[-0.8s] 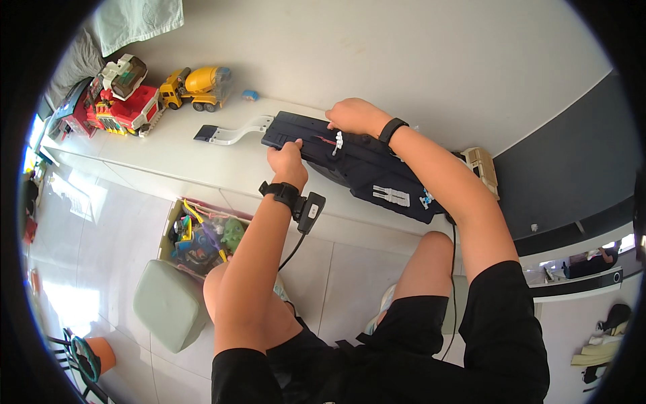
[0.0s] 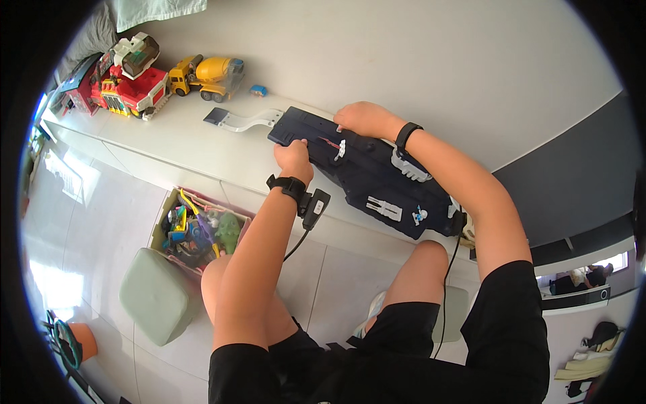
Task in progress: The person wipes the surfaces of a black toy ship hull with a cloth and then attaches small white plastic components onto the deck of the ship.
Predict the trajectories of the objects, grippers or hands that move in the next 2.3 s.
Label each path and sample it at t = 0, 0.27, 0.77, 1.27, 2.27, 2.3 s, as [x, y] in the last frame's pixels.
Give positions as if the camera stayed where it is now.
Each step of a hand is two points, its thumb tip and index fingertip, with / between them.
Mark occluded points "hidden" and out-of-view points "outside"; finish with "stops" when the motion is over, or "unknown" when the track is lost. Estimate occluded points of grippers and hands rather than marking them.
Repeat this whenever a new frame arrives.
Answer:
small gray-white plastic ship part: hidden hidden [335, 126] [305, 122] [243, 120] [243, 120]
left hand: [302, 142]/[291, 136] [304, 142]/[292, 138] [299, 141]/[287, 136] [297, 141]/[285, 136] [213, 166]/[202, 144] [210, 168]/[199, 145]
right hand: [340, 128]/[345, 126] [336, 126]/[341, 124] [344, 131]/[335, 122] [338, 133]/[335, 133] [417, 248]/[421, 237] [413, 249]/[417, 237]

